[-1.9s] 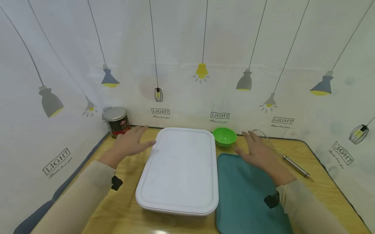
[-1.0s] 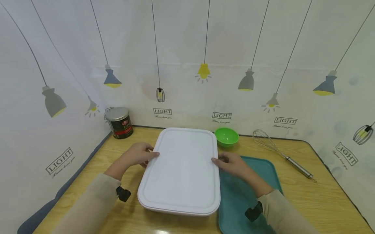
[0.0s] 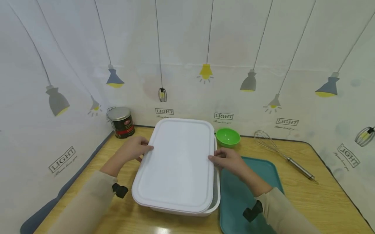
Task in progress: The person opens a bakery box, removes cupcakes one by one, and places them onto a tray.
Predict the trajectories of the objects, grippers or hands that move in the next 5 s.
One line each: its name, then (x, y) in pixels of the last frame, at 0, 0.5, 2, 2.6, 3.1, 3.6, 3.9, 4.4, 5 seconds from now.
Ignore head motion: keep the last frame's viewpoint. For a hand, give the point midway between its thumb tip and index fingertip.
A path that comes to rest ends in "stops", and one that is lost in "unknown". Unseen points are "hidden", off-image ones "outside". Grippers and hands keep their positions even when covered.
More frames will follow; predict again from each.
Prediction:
white plastic box lid: (178, 162) (163, 157) (113, 166) (110, 170) (111, 171) (109, 174) stops
left hand: (155, 146) (140, 142) (93, 155) (92, 160) (93, 161) unknown
right hand: (210, 155) (197, 151) (148, 156) (144, 157) (145, 156) (145, 154) (146, 152) (154, 146) (173, 150)

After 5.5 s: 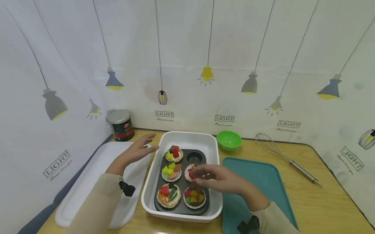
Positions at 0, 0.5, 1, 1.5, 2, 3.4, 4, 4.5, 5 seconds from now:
cream cupcake with red berries: (173, 155) (173, 155) (173, 155) (173, 155) (174, 153) (193, 143) (227, 149) (231, 155) (233, 158)
left hand: (159, 139) (166, 140) (166, 141) (165, 142) stops
right hand: (194, 175) (195, 181) (195, 186) (187, 166) (174, 150) (191, 140) (222, 147) (227, 152) (229, 154)

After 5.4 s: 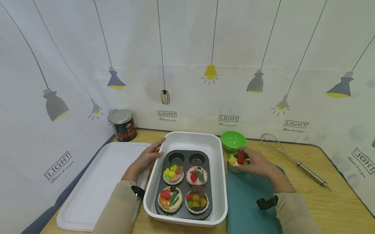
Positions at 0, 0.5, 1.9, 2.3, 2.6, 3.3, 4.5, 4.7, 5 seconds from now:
right hand: (234, 157) (233, 157) (223, 151) (203, 149) (182, 149) (170, 164) (172, 174) stops

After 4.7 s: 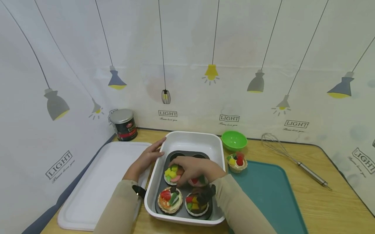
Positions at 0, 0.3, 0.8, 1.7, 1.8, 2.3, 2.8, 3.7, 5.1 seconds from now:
cupcake with yellow fruit in dark liner: (174, 174) (175, 173) (171, 168) (188, 158) (193, 157) (234, 154) (258, 153) (262, 160) (258, 163)
right hand: (173, 173) (173, 173) (171, 168) (186, 158) (191, 157) (227, 153) (249, 150) (257, 156) (258, 157)

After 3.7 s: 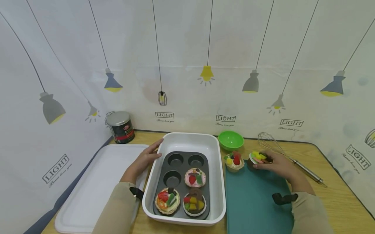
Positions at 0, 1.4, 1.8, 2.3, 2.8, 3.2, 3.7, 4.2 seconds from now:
right hand: (254, 156) (254, 156) (254, 150) (243, 144) (225, 147) (201, 161) (193, 173) (193, 175)

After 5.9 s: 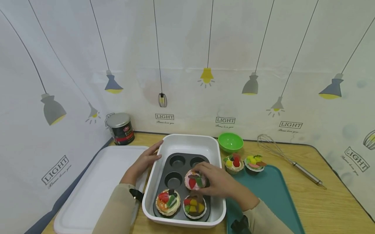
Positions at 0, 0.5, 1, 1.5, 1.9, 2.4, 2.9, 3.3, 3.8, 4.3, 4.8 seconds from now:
pink frosted cupcake: (195, 180) (205, 167) (225, 169) (238, 178) (237, 183) (237, 184) stops
right hand: (194, 177) (203, 167) (219, 167) (235, 174) (235, 177) (234, 178) (235, 179) (235, 180) (236, 176) (235, 170) (220, 174)

